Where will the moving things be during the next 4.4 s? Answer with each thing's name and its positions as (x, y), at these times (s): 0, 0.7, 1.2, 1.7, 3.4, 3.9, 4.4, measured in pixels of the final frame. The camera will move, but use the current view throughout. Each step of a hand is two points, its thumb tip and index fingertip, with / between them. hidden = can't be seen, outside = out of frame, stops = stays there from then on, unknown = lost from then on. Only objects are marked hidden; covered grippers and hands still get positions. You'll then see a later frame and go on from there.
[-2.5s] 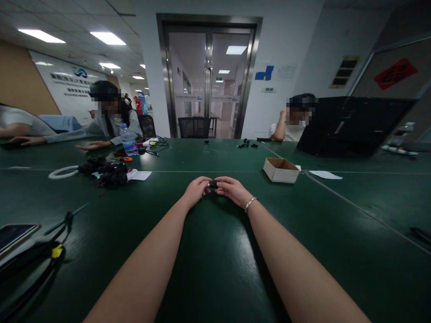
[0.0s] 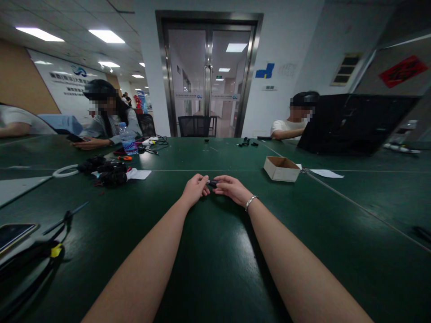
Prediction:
small black connector with silver end: (212, 184) (210, 185) (212, 185) (211, 184) (152, 229) (212, 187) (213, 183)
left hand: (209, 176)/(207, 182) (207, 175)/(205, 179) (209, 179)/(208, 182) (216, 187)/(210, 186) (153, 237)/(157, 230) (211, 184)/(210, 182) (211, 183)/(209, 180)

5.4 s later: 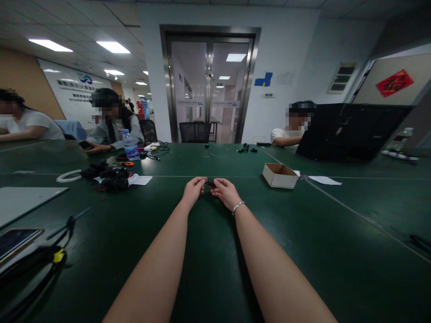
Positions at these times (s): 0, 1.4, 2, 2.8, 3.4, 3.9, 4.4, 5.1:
left hand: (207, 180)/(207, 179) (206, 178)/(205, 189) (211, 183)/(208, 186) (209, 182)/(207, 191) (206, 179)/(207, 192) (210, 183)/(208, 183) stops

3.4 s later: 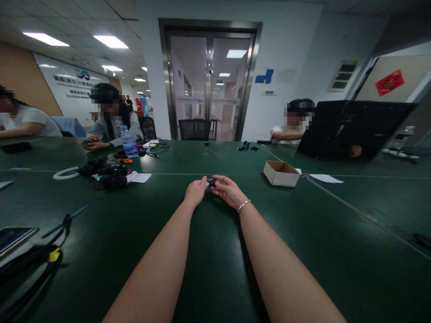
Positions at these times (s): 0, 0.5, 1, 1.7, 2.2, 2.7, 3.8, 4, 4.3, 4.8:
left hand: (206, 176)/(207, 190) (210, 180)/(209, 180) stops

